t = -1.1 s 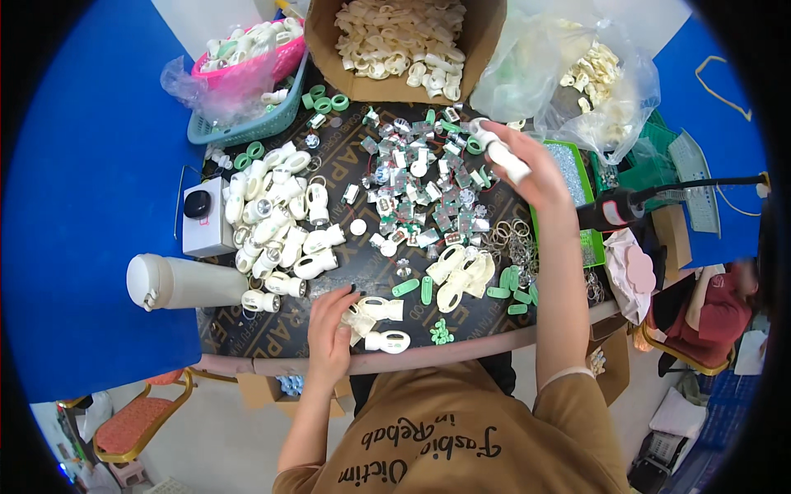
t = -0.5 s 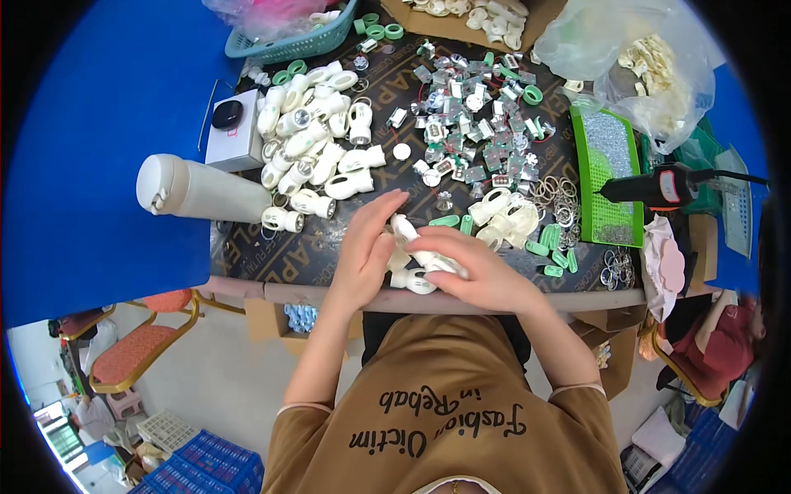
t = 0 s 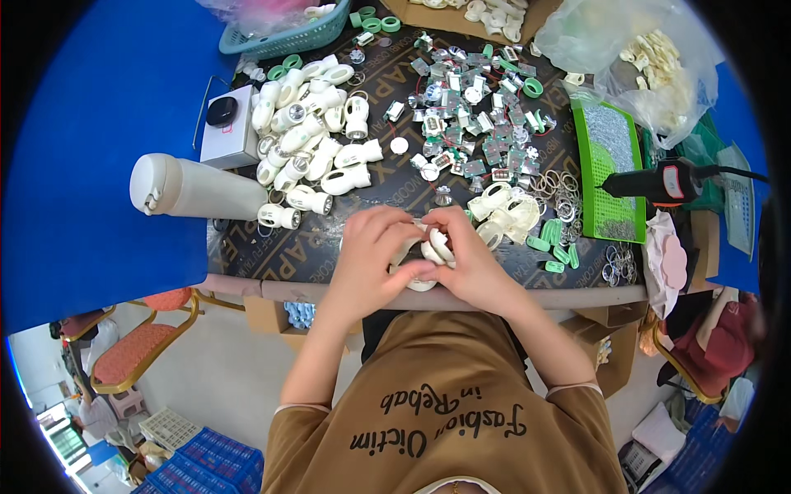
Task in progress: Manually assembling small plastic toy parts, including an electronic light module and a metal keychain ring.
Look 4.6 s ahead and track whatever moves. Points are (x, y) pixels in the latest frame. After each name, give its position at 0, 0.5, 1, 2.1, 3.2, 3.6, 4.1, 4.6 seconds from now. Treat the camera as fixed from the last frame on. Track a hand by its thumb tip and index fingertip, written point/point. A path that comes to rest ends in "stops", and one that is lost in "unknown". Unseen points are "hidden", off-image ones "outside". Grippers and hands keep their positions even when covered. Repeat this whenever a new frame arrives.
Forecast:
white plastic toy shell: (440, 247) (397, 220) stops
left hand: (426, 264)/(417, 235) (433, 285)/(413, 266) (399, 251)/(391, 218) (386, 255)/(392, 237) (386, 245)/(393, 238) (385, 253)/(390, 242) (368, 401)/(375, 397) (370, 387)/(366, 381)
right hand: (423, 275)/(426, 222) (427, 286)/(426, 257) (560, 107)/(560, 98) (534, 116)/(533, 98) unknown

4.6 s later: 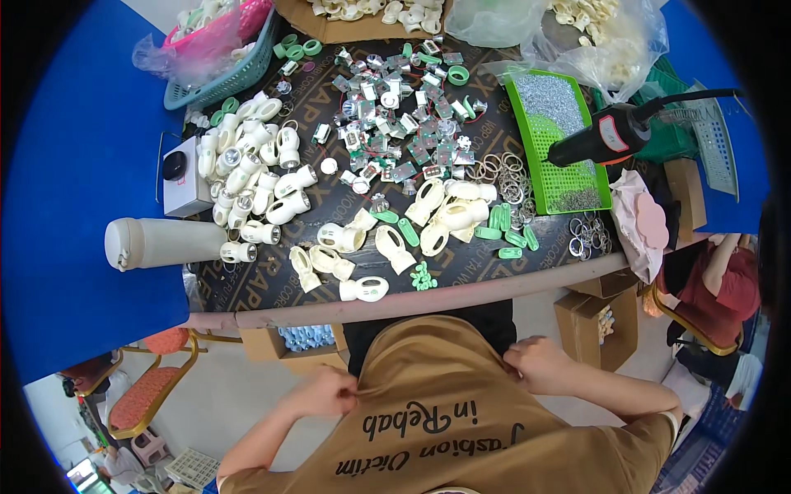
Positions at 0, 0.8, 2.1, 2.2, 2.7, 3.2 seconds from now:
white plastic toy shell: (339, 237) (339, 235) (422, 321) (419, 316) (406, 292) (405, 264)
small electronic light module: hidden hidden hidden hidden (444, 99) (463, 104)
left hand: (352, 398)/(349, 393) (347, 264)/(346, 247) (403, 310)/(423, 279) (402, 311)/(422, 270) (390, 300)/(402, 257) (388, 271)/(397, 225)
right hand: (512, 381)/(517, 371) (483, 210)/(478, 201) (433, 294)/(421, 290) (429, 288)/(414, 280) (449, 112)/(453, 96) (471, 110)/(467, 89)

